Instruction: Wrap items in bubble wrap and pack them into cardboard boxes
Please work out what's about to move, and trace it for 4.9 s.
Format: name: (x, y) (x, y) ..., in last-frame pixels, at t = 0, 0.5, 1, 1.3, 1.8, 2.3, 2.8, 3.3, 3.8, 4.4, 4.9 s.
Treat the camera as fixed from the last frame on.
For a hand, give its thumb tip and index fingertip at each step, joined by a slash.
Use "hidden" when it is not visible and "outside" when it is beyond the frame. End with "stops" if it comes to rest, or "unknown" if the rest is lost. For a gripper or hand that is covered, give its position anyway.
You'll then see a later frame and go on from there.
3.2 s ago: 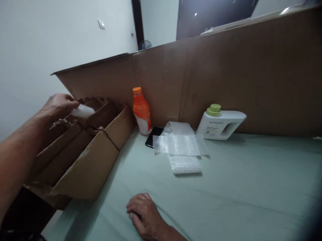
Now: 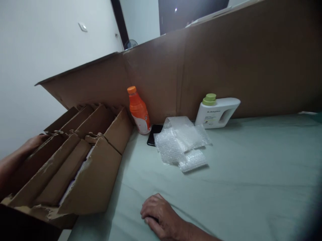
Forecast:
cardboard box of white and purple packs: (80, 179) (80, 179) (80, 179) (80, 179) (80, 179) (80, 179) (80, 179) (72, 195) (156, 219) (208, 194) (207, 194)
long bubble wrap strip: hidden hidden hidden (199, 140) (199, 140) (199, 124) (199, 129) (199, 129) (199, 129) (199, 129) (251, 125)
bubble wrap piece: (169, 147) (169, 147) (169, 147) (170, 147) (168, 140) (173, 129) (170, 134) stops
folded bubble wrap piece: (193, 161) (193, 161) (193, 161) (193, 161) (189, 156) (187, 142) (192, 148) (192, 148) (192, 148) hidden hidden
right hand: (147, 218)/(142, 221) (148, 220)/(143, 221) (146, 220)/(141, 221) (147, 227)/(143, 227) (202, 167)/(193, 156) (193, 142)/(188, 135) (147, 160)/(139, 149) (84, 187)/(88, 186) outside/(227, 219) (259, 178)/(242, 167) (273, 128)/(262, 134)

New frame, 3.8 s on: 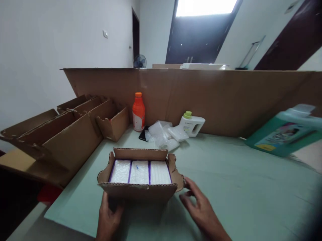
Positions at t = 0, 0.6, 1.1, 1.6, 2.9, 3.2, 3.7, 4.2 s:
cardboard box of white and purple packs: (140, 177) (174, 170) (174, 171) (170, 168) (176, 164) stops
long bubble wrap strip: (178, 133) (178, 133) (207, 134) (242, 194) (237, 193) (201, 233) (169, 219) (113, 186)
short bubble wrap sheet: hidden hidden hidden hidden hidden hidden (189, 207) (195, 219)
left hand: (121, 197)/(113, 185) (150, 182)/(143, 171) (149, 183)/(143, 173) (153, 182)/(147, 175) (150, 185)/(142, 169) (196, 235)/(187, 199) (168, 206)/(165, 206) (110, 165)/(107, 164)
right hand: (184, 192)/(181, 177) (203, 163)/(198, 158) (216, 137)/(212, 141) outside (263, 198)/(260, 193) (221, 219)/(202, 210) (191, 215)/(192, 190) (211, 208)/(209, 202)

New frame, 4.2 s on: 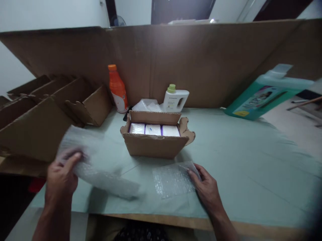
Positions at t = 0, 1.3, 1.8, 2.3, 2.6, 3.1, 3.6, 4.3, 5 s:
cardboard box of white and purple packs: (155, 137) (155, 137) (155, 137) (156, 135) (159, 127) stops
long bubble wrap strip: (96, 167) (137, 96) stops
short bubble wrap sheet: (175, 179) (168, 185) (151, 183) (144, 184) (144, 184) (143, 182) (142, 183) (148, 182) (158, 183)
right hand: (189, 169)/(188, 165) (184, 179)/(190, 168) (169, 184)/(170, 169) (168, 155)/(172, 146) (171, 146)/(174, 140) (154, 187)/(145, 179) (168, 173)/(168, 168) (171, 185)/(161, 180) (176, 186)/(170, 182)

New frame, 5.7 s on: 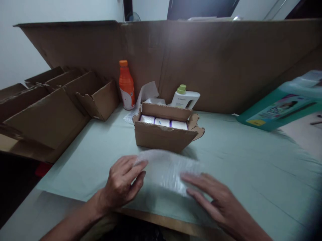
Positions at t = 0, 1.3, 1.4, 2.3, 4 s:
cardboard box of white and purple packs: (165, 129) (165, 129) (165, 129) (132, 126) outside
short bubble wrap sheet: (169, 171) (165, 121) (169, 120) (132, 124) hidden
right hand: (189, 188)/(180, 178) (177, 119)/(185, 132) (188, 113)/(186, 124) (154, 143)/(159, 130) outside

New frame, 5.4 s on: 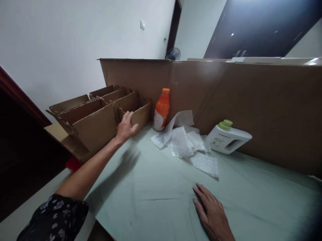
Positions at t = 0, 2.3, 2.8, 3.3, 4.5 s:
cardboard box of red snack packets: (136, 115) hidden hidden (191, 181) (196, 160)
long bubble wrap strip: (172, 126) (172, 126) (278, 191) outside outside
right hand: (196, 199)/(192, 188) (170, 132)/(168, 125) (318, 189)/(310, 177) (213, 215)/(214, 210) (183, 216)/(176, 198)

